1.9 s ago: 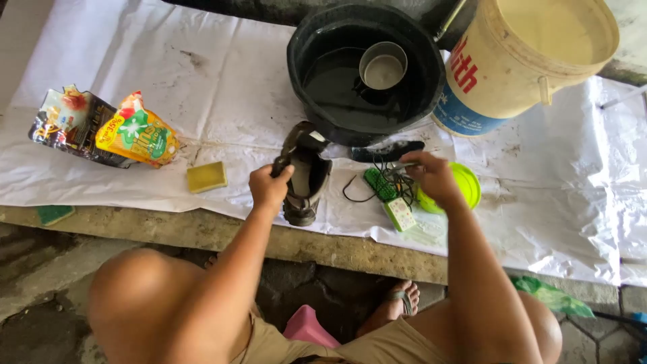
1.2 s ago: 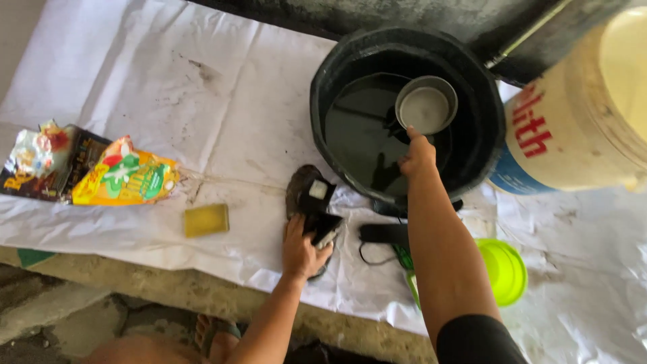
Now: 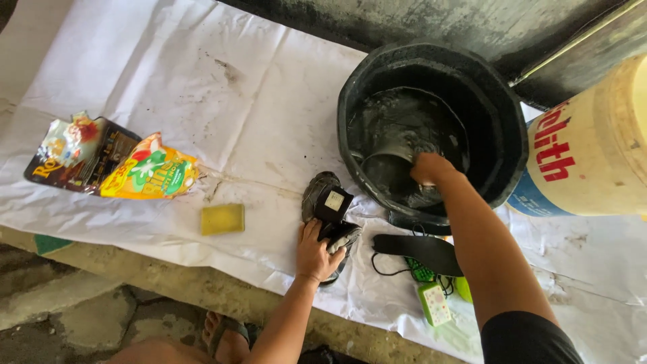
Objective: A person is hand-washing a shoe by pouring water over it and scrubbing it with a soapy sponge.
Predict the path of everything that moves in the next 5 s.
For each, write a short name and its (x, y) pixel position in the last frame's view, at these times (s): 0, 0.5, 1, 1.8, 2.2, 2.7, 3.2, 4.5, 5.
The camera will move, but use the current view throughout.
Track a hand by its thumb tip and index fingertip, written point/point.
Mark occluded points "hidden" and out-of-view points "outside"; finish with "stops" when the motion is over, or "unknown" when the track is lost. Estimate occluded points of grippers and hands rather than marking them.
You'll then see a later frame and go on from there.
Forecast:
dark brown shoe: (328, 220) (327, 222) (335, 220) (344, 237) (312, 220) (307, 190) (311, 210) (336, 247) (332, 239)
small metal pot: (389, 168) (408, 165) (380, 256) (406, 221) (469, 152) (407, 169) (392, 159) (423, 194) (444, 243)
left hand: (343, 247)/(329, 242) (339, 267)/(336, 248) (344, 240)/(339, 231) (350, 257)/(327, 245) (311, 237)/(280, 208) (315, 221)/(286, 202) (332, 237)/(322, 215) (362, 275)/(329, 231) (335, 280)/(315, 229)
right hand: (415, 169)/(421, 172) (436, 179)/(435, 183) (390, 255)/(409, 260) (398, 239)/(433, 237) (459, 181)/(487, 171) (431, 183)/(428, 190) (442, 181)/(433, 173) (430, 207)/(439, 197) (441, 237)/(445, 229)

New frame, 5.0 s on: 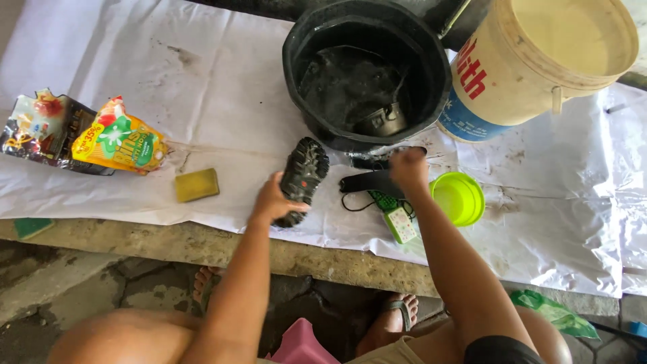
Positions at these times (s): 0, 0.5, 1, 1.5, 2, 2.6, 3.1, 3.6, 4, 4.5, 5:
dark brown shoe: (301, 179) (305, 186) (305, 185) (298, 189) (291, 204) (282, 206) stops
green scrubbing brush: (384, 200) (384, 200) (383, 200) (445, 196) (349, 181) (290, 202) (315, 196) (324, 199) (323, 192) (322, 195) (308, 210)
left hand: (309, 213)/(285, 175) (318, 224)/(297, 183) (315, 231)/(295, 194) (292, 215)/(278, 159) (252, 173)/(280, 179) (240, 173)/(269, 179) (235, 188)/(241, 198) (228, 189)/(236, 198) (236, 191)/(237, 201) (237, 189)/(241, 195) (236, 189)/(241, 193)
right hand: (396, 161)/(400, 157) (382, 204)/(388, 197) (377, 213)/(385, 196) (445, 198)/(445, 194) (344, 188)/(336, 155) (299, 213)/(289, 197) (318, 203)/(316, 187) (325, 207)/(325, 204) (319, 203)/(319, 196) (320, 202)/(320, 193) (296, 220)/(298, 198)

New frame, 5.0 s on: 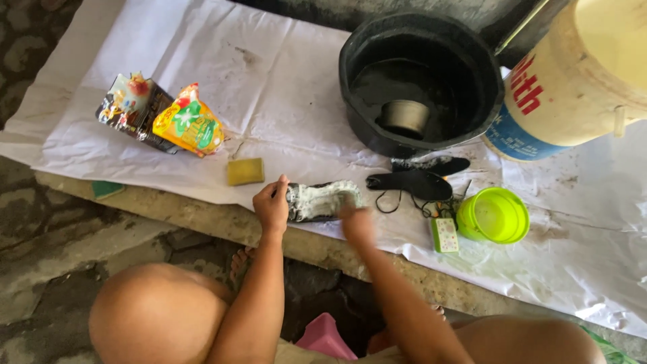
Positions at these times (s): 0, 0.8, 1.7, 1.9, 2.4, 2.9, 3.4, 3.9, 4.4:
dark brown shoe: (319, 201) (319, 200) (326, 178) (319, 180) (308, 183) (314, 185) (320, 187) (326, 184) (325, 179)
green scrubbing brush: (349, 204) (356, 198) (331, 192) (335, 169) (315, 168) (331, 179) (329, 177) (352, 188) (331, 189)
left hand: (283, 178)/(287, 183) (257, 180)/(287, 180) (301, 137)/(325, 159) (305, 143)/(315, 166) (299, 146)/(304, 171) (290, 140)/(316, 157) (325, 143)/(324, 168) (334, 153)/(334, 150) (337, 152)/(335, 145)
right hand: (333, 216)/(337, 196) (350, 209)/(356, 193) (327, 216)/(325, 198) (324, 183)/(335, 160) (311, 183)/(319, 159) (327, 195)/(332, 173) (330, 193)/(321, 180) (347, 204)/(347, 187) (330, 199)/(318, 194)

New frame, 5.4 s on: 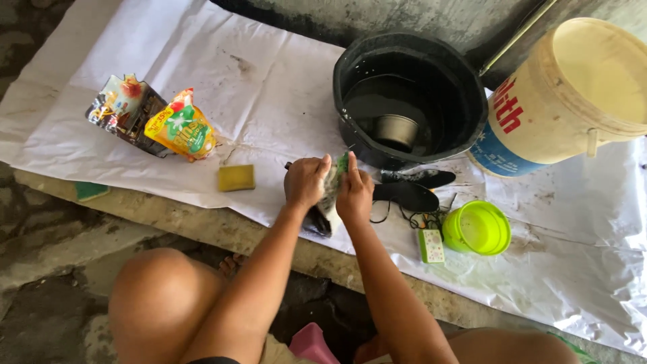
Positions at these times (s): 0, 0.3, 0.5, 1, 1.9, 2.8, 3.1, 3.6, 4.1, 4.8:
dark brown shoe: (323, 197) (325, 187) (330, 203) (330, 205) (322, 206) (311, 196) (308, 194) (314, 191) (323, 194) (329, 209)
green scrubbing brush: (344, 165) (339, 183) (347, 156) (344, 156) (336, 160) (344, 206) (337, 204) (339, 204) (346, 202) (344, 154)
left hand: (331, 155)/(322, 179) (325, 151)/(322, 177) (334, 157)/(330, 180) (332, 162)/(330, 179) (319, 165)/(318, 187) (300, 165)/(294, 160) (293, 161)/(290, 159) (295, 153)/(309, 161) (313, 152)/(326, 164) (325, 160)/(330, 186)
right hand: (345, 176)/(350, 156) (325, 198)/(333, 179) (341, 166)/(341, 157) (346, 165)/(342, 160) (336, 167)/(335, 159) (329, 216)/(334, 199) (331, 217)/(336, 198) (335, 218)/(335, 201) (342, 214)/(343, 193) (332, 166)/(336, 146)

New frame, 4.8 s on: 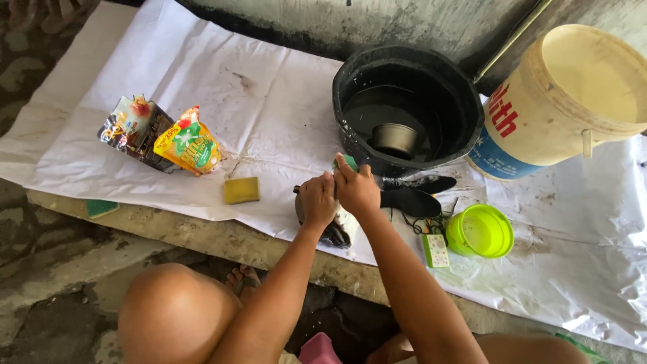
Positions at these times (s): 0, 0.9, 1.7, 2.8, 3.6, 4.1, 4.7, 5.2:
dark brown shoe: (334, 217) (341, 206) (330, 205) (312, 204) (321, 203) (329, 204) (342, 218) (346, 205)
green scrubbing brush: (346, 164) (366, 184) (355, 199) (324, 189) (332, 181) (344, 184) (339, 191) (380, 186)
left hand: (328, 170)/(333, 195) (353, 209)/(346, 161) (329, 213)/(316, 172) (316, 207)/(294, 171) (330, 207)/(313, 169) (340, 212)/(325, 168) (359, 218)/(333, 174) (355, 219)/(337, 174)
right hand: (335, 175)/(338, 156) (363, 201)/(369, 180) (349, 212)/(354, 196) (322, 205)/(320, 187) (330, 197)/(332, 179) (339, 196)/(343, 178) (335, 204)/(329, 194) (372, 200)/(374, 185)

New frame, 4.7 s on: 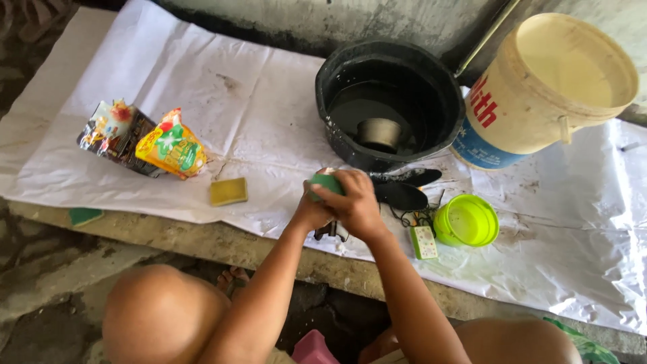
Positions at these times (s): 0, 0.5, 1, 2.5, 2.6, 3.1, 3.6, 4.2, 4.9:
dark brown shoe: (329, 214) (332, 201) (336, 198) (317, 202) (318, 201) (331, 208) (337, 208) (306, 204) (309, 219)
green scrubbing brush: (325, 187) (366, 181) (359, 176) (338, 199) (345, 196) (334, 180) (333, 176) (326, 199) (319, 219)
left hand: (345, 214)/(319, 171) (342, 215)/(323, 170) (339, 209)/(333, 164) (329, 194)/(305, 170) (326, 198)/(308, 168) (341, 214)/(323, 155) (353, 220)/(325, 162) (303, 215)/(296, 177) (281, 236)/(282, 203)
right hand: (320, 200)/(315, 191) (358, 195)/(359, 181) (360, 187)/(365, 166) (337, 210)/(341, 188) (345, 205)/(347, 186) (340, 186)/(325, 179) (342, 182)/(331, 165) (334, 204)/(327, 186) (314, 233)/(305, 213)

